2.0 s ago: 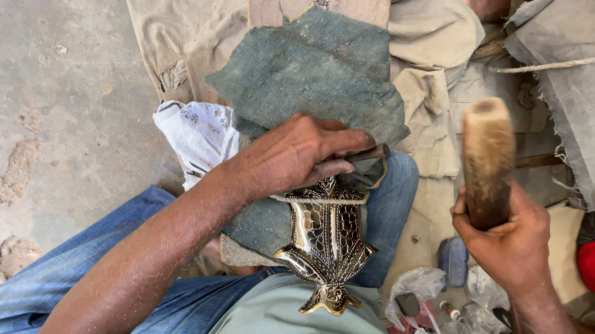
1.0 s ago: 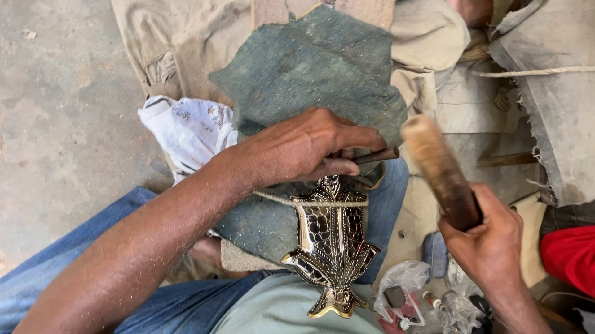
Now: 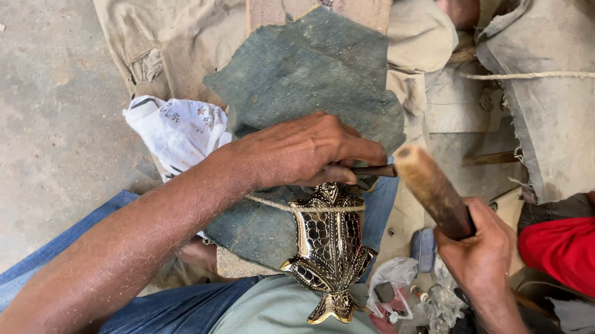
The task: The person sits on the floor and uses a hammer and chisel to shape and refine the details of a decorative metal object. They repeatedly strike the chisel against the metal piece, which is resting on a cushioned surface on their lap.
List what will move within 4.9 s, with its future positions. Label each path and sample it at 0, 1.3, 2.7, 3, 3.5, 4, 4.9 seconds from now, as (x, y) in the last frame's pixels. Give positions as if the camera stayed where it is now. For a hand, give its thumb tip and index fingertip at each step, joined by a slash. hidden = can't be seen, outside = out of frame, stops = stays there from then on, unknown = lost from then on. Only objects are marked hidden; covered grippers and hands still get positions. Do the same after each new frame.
wooden mallet stick: (435, 193) (440, 199) (477, 198) (467, 167) (407, 162) (439, 162) (342, 261)
metal chisel: (370, 171) (372, 173) (370, 133) (372, 142) (363, 147) (365, 147) (352, 271)
engraved black and gold metal vase: (329, 243) (329, 243) (329, 243) (329, 243) (329, 243) (329, 243) (309, 218)
left hand: (357, 187)/(388, 159) (354, 189)/(389, 165) (352, 155)/(372, 123) (363, 160)/(386, 127) (358, 160)/(377, 132) (351, 167)/(365, 142) (323, 273)/(328, 246)
right hand: (444, 224)/(454, 212) (434, 226)/(447, 214) (411, 218)/(434, 192) (404, 197)/(418, 184) (416, 188)/(426, 173) (412, 184)/(423, 169) (337, 251)/(342, 228)

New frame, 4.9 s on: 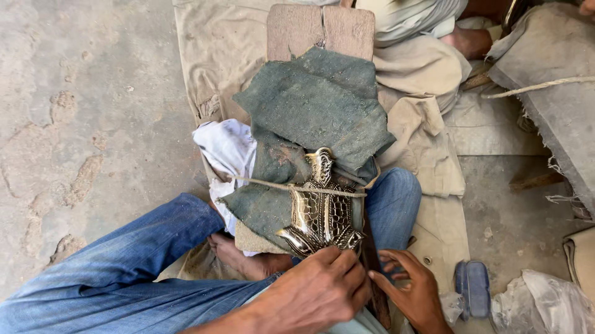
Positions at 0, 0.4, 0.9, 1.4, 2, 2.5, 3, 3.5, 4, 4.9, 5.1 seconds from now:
wooden mallet stick: (374, 278) (385, 290) (384, 267) (384, 267) (384, 267) (384, 267) (384, 267) (384, 267) hidden hidden hidden
metal chisel: (350, 254) (347, 310) (211, 256) (223, 267) (274, 288) (325, 310) (288, 177) hidden hidden (316, 304) (312, 303)
engraved black and gold metal vase: (322, 213) (325, 205) (278, 185) (275, 202) (352, 221) (352, 213) (345, 210) (343, 208) (344, 217) (334, 209) (334, 208)
thin rope loop: (307, 189) (307, 189) (307, 189) (307, 189) (307, 189) (307, 189) (307, 189) (331, 163) (360, 212) (327, 201) (324, 195)
left hand: (337, 270)/(342, 243) (345, 292)/(344, 281) (219, 228)/(211, 227) (237, 237)/(235, 237) (332, 258)/(329, 253) (337, 307)/(348, 274) (296, 186)/(296, 164) (330, 201)/(315, 156) (320, 228)/(358, 213) (318, 289)/(336, 273) (314, 292)/(334, 278)
right hand: (374, 274)/(381, 250) (371, 261)/(375, 249) (294, 247)/(274, 213) (288, 252)/(287, 228) (342, 262)/(334, 245) (349, 258)/(344, 235) (381, 217)/(382, 201) (365, 194)/(364, 167) (366, 208)/(372, 184) (363, 223)/(367, 207) (378, 221)/(379, 209)

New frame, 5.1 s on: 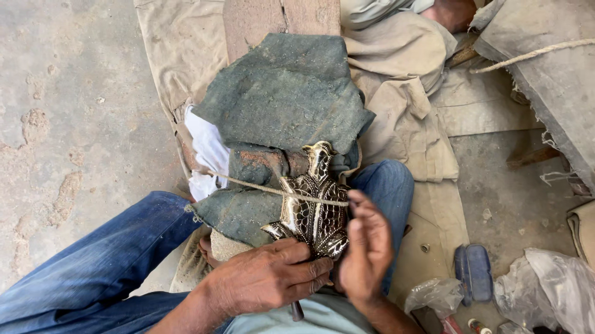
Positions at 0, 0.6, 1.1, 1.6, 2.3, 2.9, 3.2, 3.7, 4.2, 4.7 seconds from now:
wooden mallet stick: hidden hidden (399, 236) (455, 138) (489, 43) (472, 51) (505, 132) (488, 92) (461, 86) (444, 72)
metal chisel: (297, 309) (297, 147) (324, 133) (336, 140) (320, 127) (315, 123) (330, 132) (326, 133) (319, 133) (326, 138)
left hand: (298, 297)/(318, 281) (290, 162)/(295, 139) (323, 152)/(327, 126) (330, 156)/(338, 125) (324, 151)/(320, 115) (321, 148)/(317, 113) (327, 154)/(332, 122) (325, 156)/(328, 126) (325, 154)/(311, 141) (330, 160)/(321, 140)
right hand: (362, 220)/(362, 207) (361, 183)/(357, 162) (378, 258)/(389, 235) (438, 205)/(454, 183) (479, 108)/(494, 123) (473, 130)/(484, 115) (486, 147)/(488, 135) (449, 150)/(471, 140) (444, 167)/(455, 137) (448, 148)/(448, 98)

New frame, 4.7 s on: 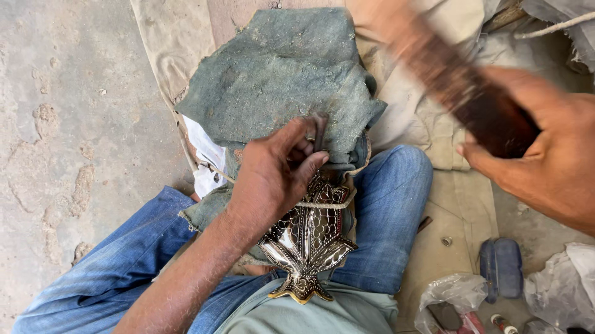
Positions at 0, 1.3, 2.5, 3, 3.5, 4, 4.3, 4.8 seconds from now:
wooden mallet stick: (451, 79) (348, 57) (453, 113) (463, 83) (448, 131) (479, 93) (455, 140) (477, 113)
metal chisel: (319, 135) (292, 140) (324, 133) (326, 134) (330, 137) (336, 139) (334, 143) (335, 146)
left hand: (324, 160)/(312, 138) (307, 160)/(293, 145) (324, 159)/(326, 121) (325, 161)/(327, 120) (327, 166)/(333, 124) (330, 170)/(340, 130) (328, 170)/(340, 130) (329, 169)/(345, 130)
right hand: (462, 143)/(465, 82) (406, 104)/(382, 52) (479, 181)/(472, 146) (486, 155)/(481, 129) (508, 182)/(482, 140) (460, 172)/(465, 133) (501, 182)/(485, 145) (485, 180)/(488, 147)

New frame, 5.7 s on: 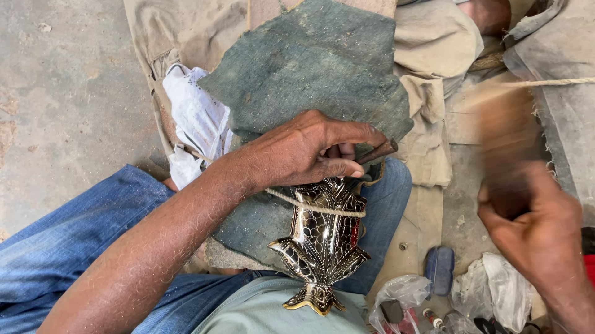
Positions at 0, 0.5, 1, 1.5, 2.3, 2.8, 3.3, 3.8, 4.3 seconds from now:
wooden mallet stick: (507, 148) (551, 213) (469, 171) (477, 178) (561, 192) (486, 199) (576, 217) (552, 213) (576, 234)
metal chisel: (375, 153) (375, 130) (379, 143) (377, 149) (378, 154) (375, 162) stops
left hand: (363, 176)/(387, 138) (363, 158)/(374, 121) (367, 168)/(386, 129) (367, 172)/(389, 136) (364, 178)/(386, 150) (364, 180)/(386, 152) (364, 181)/(390, 152) stops
right hand: (479, 194)/(495, 172) (519, 199)/(555, 155) (462, 233)/(469, 203) (465, 235)/(479, 213) (476, 221)/(493, 214) (459, 250)/(478, 232) (464, 244)/(485, 236) (477, 249)/(491, 232) (483, 252)/(498, 246)

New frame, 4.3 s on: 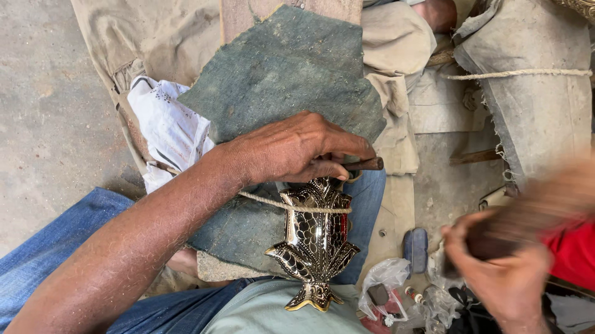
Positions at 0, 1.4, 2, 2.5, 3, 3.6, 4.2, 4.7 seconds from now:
wooden mallet stick: (530, 212) (509, 104) (507, 168) (505, 154) (503, 201) (416, 242) (473, 166) (425, 133)
metal chisel: (362, 165) (329, 132) (339, 131) (343, 143) (339, 147) (295, 109) (303, 117) (289, 121)
left hand: (352, 182)/(372, 155) (325, 155)/(325, 125) (334, 156)/(337, 124) (330, 165)/(346, 128) (330, 167)/(348, 134) (303, 139)/(297, 101) (315, 140)/(298, 124) (311, 138)/(290, 124)
right hand: (457, 235)/(468, 228) (459, 183)/(481, 163) (468, 182)/(494, 120) (451, 192)/(462, 191) (463, 196)/(515, 156) (368, 239)/(384, 227) (410, 209)/(425, 178) (491, 163)/(493, 114)

